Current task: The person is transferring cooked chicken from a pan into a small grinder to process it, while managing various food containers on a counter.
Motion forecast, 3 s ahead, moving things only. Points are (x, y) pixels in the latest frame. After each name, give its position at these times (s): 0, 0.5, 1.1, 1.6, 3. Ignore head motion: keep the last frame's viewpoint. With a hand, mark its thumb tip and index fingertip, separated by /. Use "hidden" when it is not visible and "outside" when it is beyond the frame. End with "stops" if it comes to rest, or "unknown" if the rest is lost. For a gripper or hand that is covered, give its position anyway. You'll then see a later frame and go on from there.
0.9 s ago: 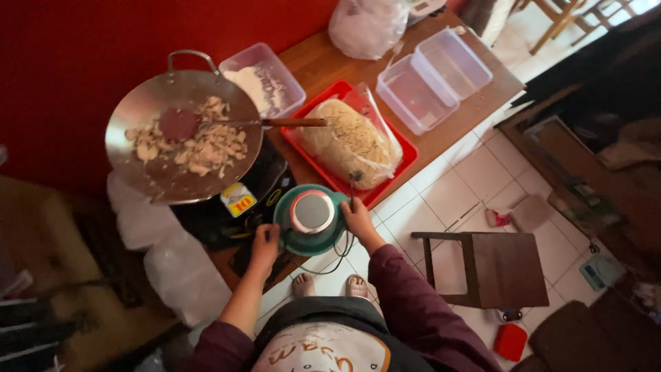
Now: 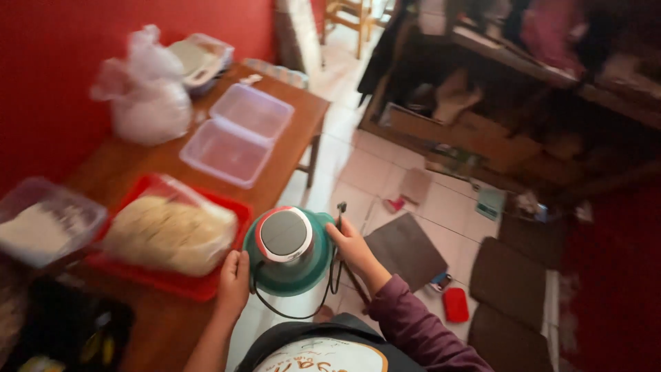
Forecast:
teal electric food grinder: (288, 248) (387, 201) (387, 132) (419, 86) (552, 126)
left hand: (244, 254)/(245, 271) (350, 185)/(349, 199) (361, 112)/(356, 122) (399, 70)/(393, 76) (550, 110)/(540, 112)
right hand: (328, 225)/(327, 230) (425, 202)/(422, 205) (417, 138)/(415, 140) (446, 96)/(447, 100) (567, 141)/(564, 143)

